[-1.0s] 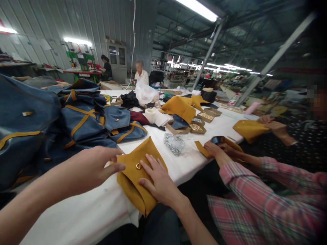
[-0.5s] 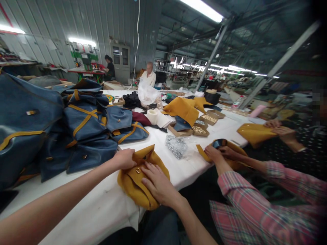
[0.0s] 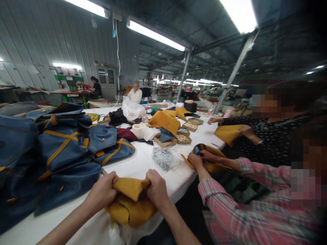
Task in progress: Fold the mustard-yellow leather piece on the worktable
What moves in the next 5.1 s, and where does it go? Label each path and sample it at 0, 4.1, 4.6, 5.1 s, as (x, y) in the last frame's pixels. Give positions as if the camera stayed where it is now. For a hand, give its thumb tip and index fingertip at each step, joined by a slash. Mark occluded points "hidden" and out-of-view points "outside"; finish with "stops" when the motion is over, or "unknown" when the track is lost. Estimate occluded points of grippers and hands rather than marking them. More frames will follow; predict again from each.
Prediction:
mustard-yellow leather piece: (131, 200) (177, 116) stops
right hand: (146, 182)/(146, 185) (132, 172)/(135, 159) (142, 177)/(142, 174) (150, 174)/(147, 186)

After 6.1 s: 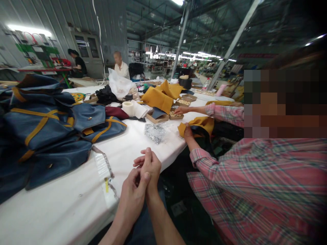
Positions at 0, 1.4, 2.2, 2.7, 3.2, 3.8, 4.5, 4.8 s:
left hand: (149, 174)/(150, 172) (155, 177)/(156, 168) (155, 177)/(155, 173) (155, 184)/(155, 176) (153, 175)/(154, 177) (139, 185)/(141, 167) (135, 177)/(133, 163) (145, 188)/(143, 170)
right hand: (150, 148)/(142, 154) (157, 145)/(149, 151) (160, 149)/(150, 155) (160, 150)/(151, 156) (157, 149)/(148, 157) (149, 149)/(145, 155) (170, 148)/(162, 149) (168, 148)/(163, 151)

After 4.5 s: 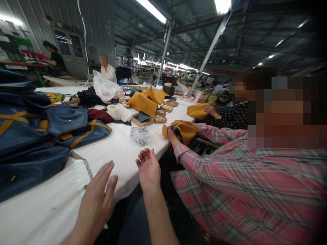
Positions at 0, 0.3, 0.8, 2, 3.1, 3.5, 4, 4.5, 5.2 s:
left hand: (118, 180)/(117, 166) (128, 190)/(127, 172) (91, 197)/(92, 190) (154, 183)/(152, 175) (162, 160)/(155, 159) (167, 163)/(158, 158) (148, 199)/(151, 181) (164, 160)/(156, 158) (145, 182)/(146, 173)
right hand: (153, 149)/(146, 151) (152, 150)/(147, 153) (152, 155)/(147, 155) (154, 149)/(149, 146) (163, 155)/(149, 157) (171, 163)/(151, 161) (164, 156)/(153, 156) (153, 146)/(146, 142) (164, 158)/(150, 157)

